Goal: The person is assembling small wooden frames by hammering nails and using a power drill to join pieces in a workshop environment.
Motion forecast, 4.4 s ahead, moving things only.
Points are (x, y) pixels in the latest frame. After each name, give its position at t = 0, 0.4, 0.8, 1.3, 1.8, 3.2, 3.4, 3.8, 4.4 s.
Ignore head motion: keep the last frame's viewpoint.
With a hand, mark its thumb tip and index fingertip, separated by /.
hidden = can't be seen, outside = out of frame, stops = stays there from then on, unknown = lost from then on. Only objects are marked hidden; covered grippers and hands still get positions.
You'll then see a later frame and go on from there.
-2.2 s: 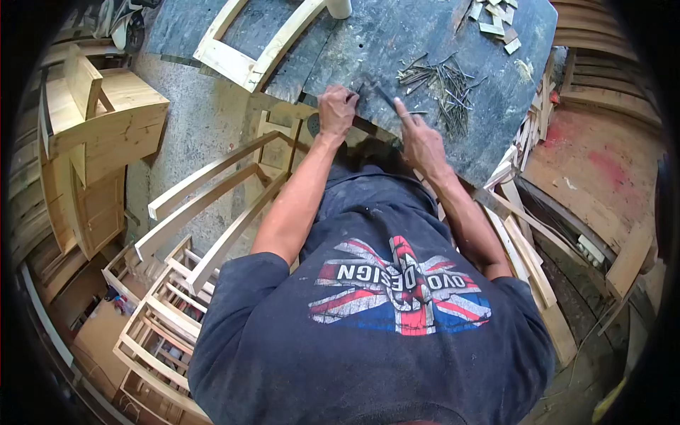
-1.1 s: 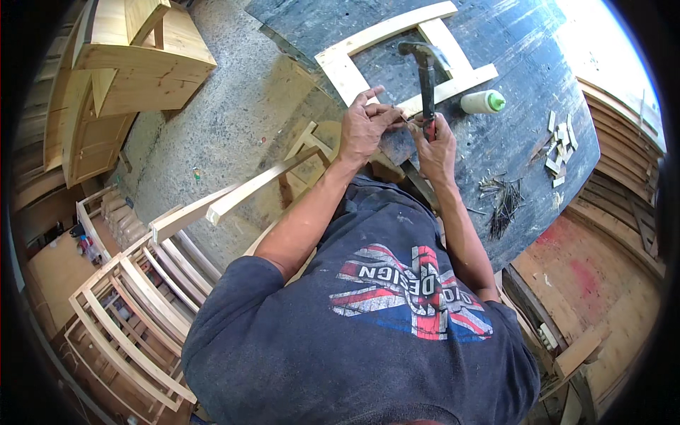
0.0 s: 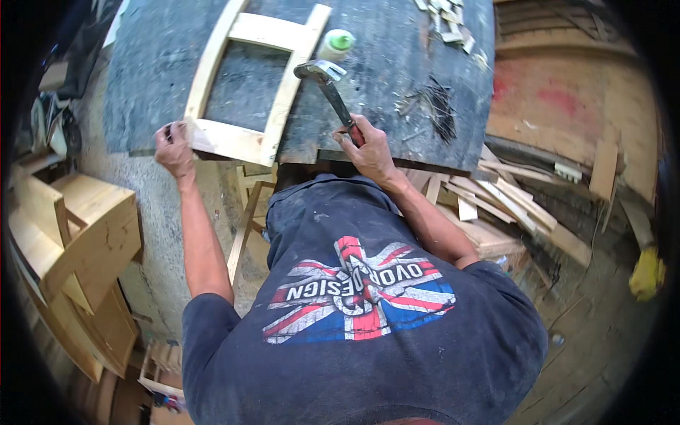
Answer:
claw hammer: (336, 101) (432, 122) (377, 105) (185, 112) (195, 117) (428, 102) (399, 94) (312, 92) (207, 127)
steel nail: (170, 134) (161, 131) (170, 125) (182, 117) (183, 119) hidden hidden hidden hidden
steel nail: hidden hidden hidden hidden hidden hidden (389, 130) (179, 141) (185, 134)
left hand: (175, 121)/(172, 123) (167, 120)/(166, 121) (173, 119)/(169, 122) (182, 116)/(180, 116) (186, 117)/(183, 116) (373, 129)/(390, 117) (369, 136)/(389, 127) (182, 141)/(179, 140) (185, 135)/(182, 134)
right hand: (338, 137)/(346, 118) (423, 148)/(431, 138) (394, 139)/(391, 107) (224, 123)/(196, 101) (230, 122)/(203, 105) (406, 124)/(407, 129) (386, 134)/(387, 137) (320, 138)/(327, 135) (238, 141)/(220, 116)

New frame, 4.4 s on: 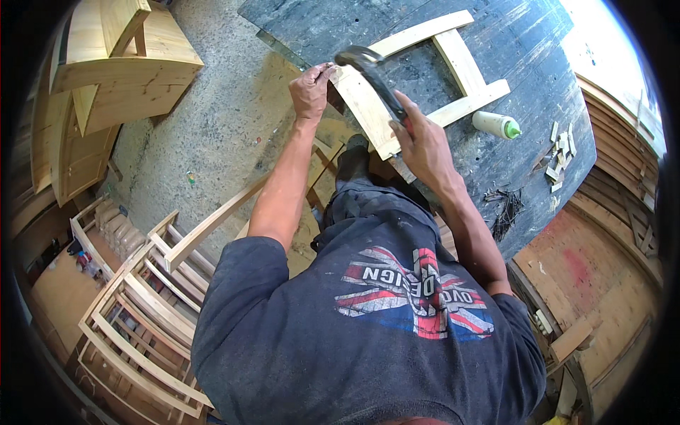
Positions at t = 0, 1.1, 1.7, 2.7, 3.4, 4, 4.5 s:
claw hammer: (382, 90) (452, 187) (501, 190) (513, 190) (488, 159) (503, 196) (500, 206)
steel nail: hidden hidden (482, 192) (478, 185) (450, 57) (446, 59) (454, 59)
left hand: (332, 69)/(329, 66) (337, 79)/(329, 71) (474, 188)/(474, 184) (474, 186)/(471, 181) (447, 54)/(445, 49) (439, 56)/(438, 53) (432, 66)/(430, 59)
right hand: (397, 126)/(401, 95) (448, 200)/(453, 198) (486, 195)/(485, 200) (496, 194)/(496, 198) (476, 174)/(483, 162) (495, 196)/(501, 195) (483, 203)/(481, 210)

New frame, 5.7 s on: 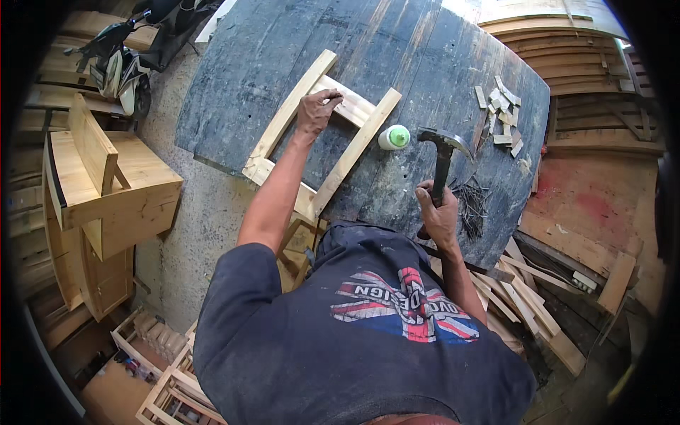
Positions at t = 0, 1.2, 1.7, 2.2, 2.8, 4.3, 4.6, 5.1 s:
claw hammer: (442, 170) (418, 157) (354, 119) (413, 184) (430, 206) (338, 320) (338, 322) (323, 327)
small wooden frame with curved rails: (317, 138) (317, 138) (317, 138) (314, 142) (307, 142) (221, 333) stops
steel nail: (334, 99) (335, 103) (335, 102) hidden hidden (207, 328) (208, 327) (209, 333)
left hand: (339, 99)/(338, 95) (340, 103)/(335, 103) (340, 105)/(336, 103) (302, 165)/(270, 177) (299, 174)/(281, 175) (215, 355)/(219, 337) (216, 354)/(221, 337) (222, 356)/(222, 338)
right hand: (417, 191)/(420, 191) (406, 182)/(416, 158) (365, 155)/(367, 120) (425, 203)/(424, 194) (436, 224)/(437, 215) (345, 330)/(345, 319) (346, 334)/(348, 319) (334, 336)/(329, 326)

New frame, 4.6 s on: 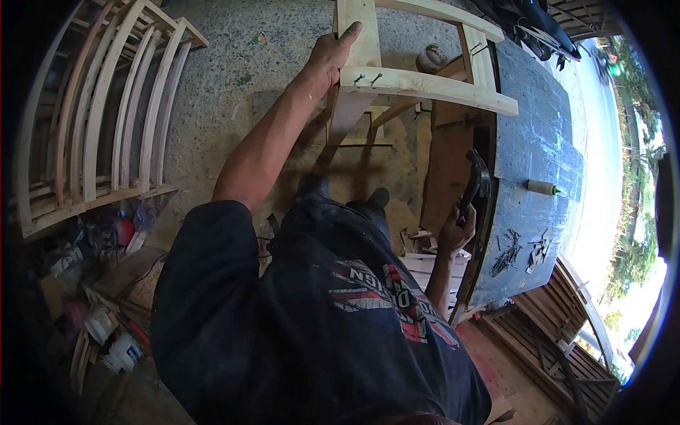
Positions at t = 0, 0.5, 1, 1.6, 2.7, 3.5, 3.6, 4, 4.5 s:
claw hammer: (470, 189) (459, 175) (388, 142) (347, 142) (378, 134) (377, 132) (380, 137) (640, 267) (550, 174)
left hand: (360, 25)/(359, 38) (369, 34)/(363, 39) (374, 39)/(366, 37) (372, 36)/(367, 35) (371, 39)/(364, 39) stops
right hand: (456, 203)/(461, 199) (444, 192)/(449, 183) (410, 158)/(411, 144) (369, 158)/(371, 143) (407, 146)/(407, 130) (406, 148)/(406, 134) (409, 153)/(407, 139) (570, 219)/(570, 192) (448, 166)/(451, 142)

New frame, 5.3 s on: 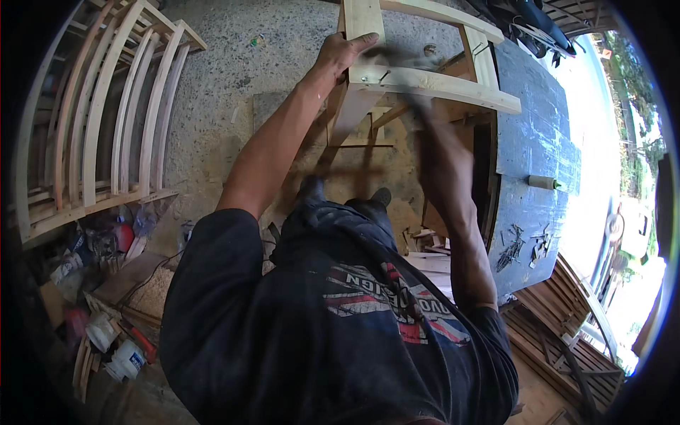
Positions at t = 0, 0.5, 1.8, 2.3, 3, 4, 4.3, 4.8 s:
claw hammer: (416, 101) (484, 106) (429, 103) (462, 103) (451, 199) (409, 115) (408, 106) (407, 94)
small wooden frame with curved rails: (425, 49) (426, 45) (427, 51) (428, 48) (420, 49) (326, 40) (340, 37) (340, 39)
wooden assembly with three long posts: (356, 117) (356, 117) (356, 117) (356, 117) (382, 117) (353, 125) stops
left hand: (376, 39)/(371, 42) (377, 94)/(344, 39) (375, 88)/(350, 41) (377, 94)/(355, 45) (385, 63)/(355, 45) (401, 32)/(388, 37) (385, 87)/(364, 70) (372, 115)/(358, 76)
right hand: (437, 147)/(439, 122) (485, 158)/(496, 131) (456, 136)/(465, 115) (460, 152)/(466, 127) (431, 215)/(438, 210) (378, 147)/(389, 123) (382, 130)/(387, 117) (385, 120)/(393, 106)

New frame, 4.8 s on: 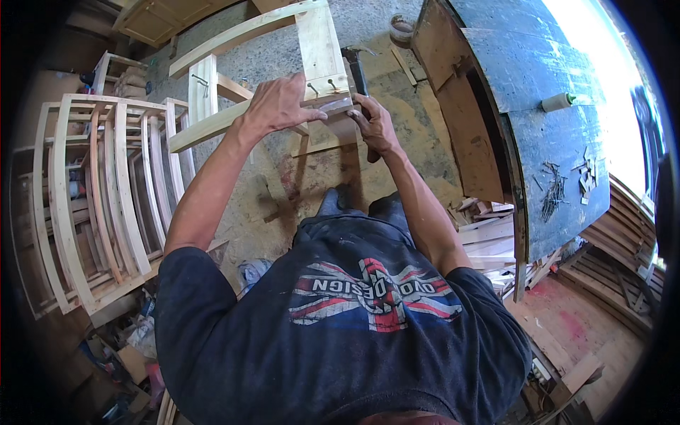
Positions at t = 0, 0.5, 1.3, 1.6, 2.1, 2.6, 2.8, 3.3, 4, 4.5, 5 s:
claw hammer: (358, 79) (358, 77) (353, 77) (355, 83) (359, 74) (375, 122) (378, 121) (391, 118) (428, 59) (638, 163) (440, 117)
wooden assembly with three long posts: (317, 133) (323, 133) (318, 122) (318, 124) (322, 120) (328, 124) stops
left hand: (323, 117)/(297, 90) (320, 110)/(294, 92) (308, 111)/(287, 86) (310, 111)/(285, 88) (314, 112)/(287, 91) (309, 112)/(280, 94) (308, 113)/(280, 94) (321, 113)/(294, 91) (334, 111)/(307, 92) (335, 115)/(308, 94) (320, 118)/(301, 93)
right hand: (350, 113)/(352, 96) (345, 108)/(348, 94) (334, 109)/(340, 94) (333, 109)/(339, 94) (345, 109)/(356, 82) (372, 163)/(380, 125) (376, 162)/(385, 125) (396, 155)/(402, 122) (444, 142)/(439, 118) (453, 141)/(450, 112) (437, 149)/(441, 116)

